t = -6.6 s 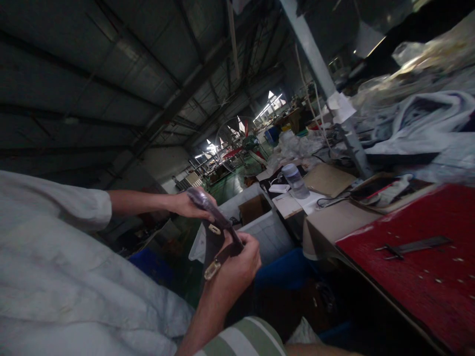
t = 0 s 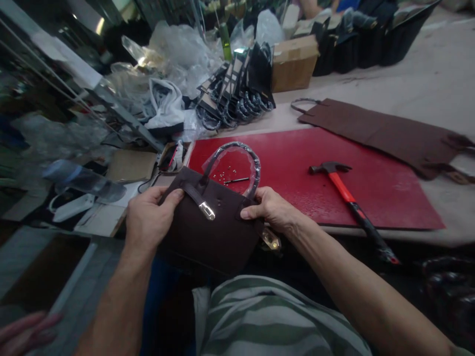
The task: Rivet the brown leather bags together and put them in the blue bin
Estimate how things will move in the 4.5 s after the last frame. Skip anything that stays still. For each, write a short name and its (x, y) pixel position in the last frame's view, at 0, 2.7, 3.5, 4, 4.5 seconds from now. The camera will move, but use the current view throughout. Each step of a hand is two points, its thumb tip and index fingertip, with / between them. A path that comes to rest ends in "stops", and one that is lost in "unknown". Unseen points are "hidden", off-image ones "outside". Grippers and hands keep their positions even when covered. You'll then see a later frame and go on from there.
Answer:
dark brown leather bag panel with handles: (212, 225) (266, 160) (269, 165) (260, 166) (254, 168)
left hand: (179, 190)/(175, 191) (242, 141)/(226, 130) (258, 203)/(261, 204) (242, 207)/(251, 204) (237, 210)/(242, 202)
right hand: (242, 217)/(239, 207) (294, 220)/(287, 214) (268, 257)/(261, 251) (298, 209)/(292, 197) (283, 203)/(277, 198)

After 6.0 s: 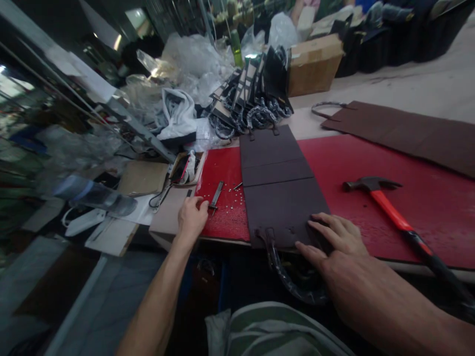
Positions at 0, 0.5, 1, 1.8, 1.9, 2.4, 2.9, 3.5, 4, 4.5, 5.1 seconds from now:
two-pronged metal punch: (216, 196) (216, 196) (216, 196) (226, 195) (227, 199) stops
flat dark metal chisel: (185, 202) (185, 202) (185, 202) (185, 202) (185, 202) (185, 202) (183, 202) (265, 216) (278, 226) (281, 228) (283, 229)
left hand: (206, 202)/(204, 201) (216, 203)/(210, 205) (223, 202)/(218, 202) (217, 204)/(218, 200) (211, 202)/(213, 201) (184, 201)/(179, 205) (186, 200)/(179, 201) (275, 221)/(262, 211) (286, 229)/(277, 221) (288, 233)/(287, 226) (291, 231)/(292, 229)
right hand: (313, 266)/(298, 245) (302, 257)/(295, 237) (306, 256)/(299, 239) (308, 238)/(307, 221) (309, 238)/(308, 223) (308, 237)/(304, 222) (307, 241)/(307, 224) stops

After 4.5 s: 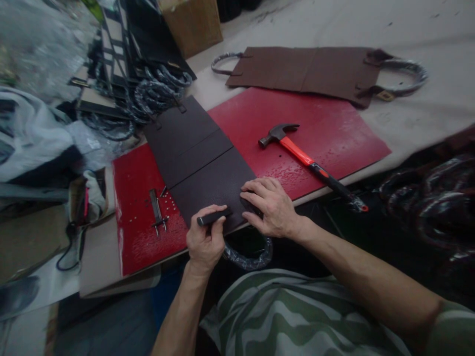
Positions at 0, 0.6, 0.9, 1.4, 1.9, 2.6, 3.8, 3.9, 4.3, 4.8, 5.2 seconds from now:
flat dark metal chisel: (214, 216) (217, 214) (216, 210) (216, 210) (224, 209) hidden (197, 210) (192, 212) (206, 219) (214, 216) (216, 210)
claw hammer with red and black handle: (310, 164) (310, 164) (310, 164) (308, 168) (305, 167) (291, 248) (251, 184) (252, 184) (252, 185) (252, 186) (260, 181)
left hand: (221, 217)/(217, 212) (223, 213)/(225, 210) (223, 213)/(221, 207) (224, 213)/(223, 207) (226, 214)/(227, 209) (227, 213)/(230, 207) (205, 209)/(202, 206) (202, 213)/(199, 209) (214, 220)/(212, 213) (217, 217)/(218, 211) (219, 216)/(220, 211)
right hand: (243, 214)/(241, 198) (243, 214)/(240, 199) (275, 190)/(272, 178) (307, 176)/(309, 171) (303, 174)/(309, 190) (306, 258)/(330, 272) (249, 199)/(254, 193) (249, 199)/(254, 194) (249, 198)/(255, 194) (248, 198)/(255, 195) (258, 192)/(272, 204)

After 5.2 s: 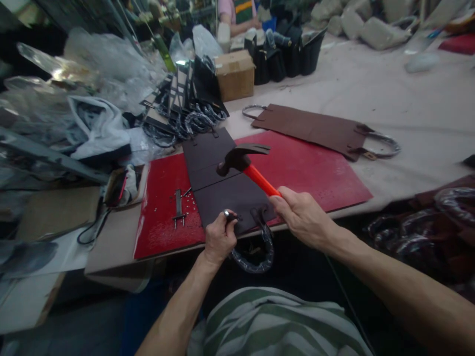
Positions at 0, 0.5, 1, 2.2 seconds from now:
flat dark metal chisel: (230, 215) (233, 214) hidden (158, 216)
claw hammer with red and black handle: (273, 194) outside (284, 225) (298, 200)
left hand: (232, 219)/(235, 215) (233, 219)/(236, 215) (233, 220)/(236, 215) (166, 216)/(162, 215)
right hand: (271, 200)/(279, 212) (322, 213)/(316, 227) (282, 228)/(292, 236) (263, 233)/(272, 218)

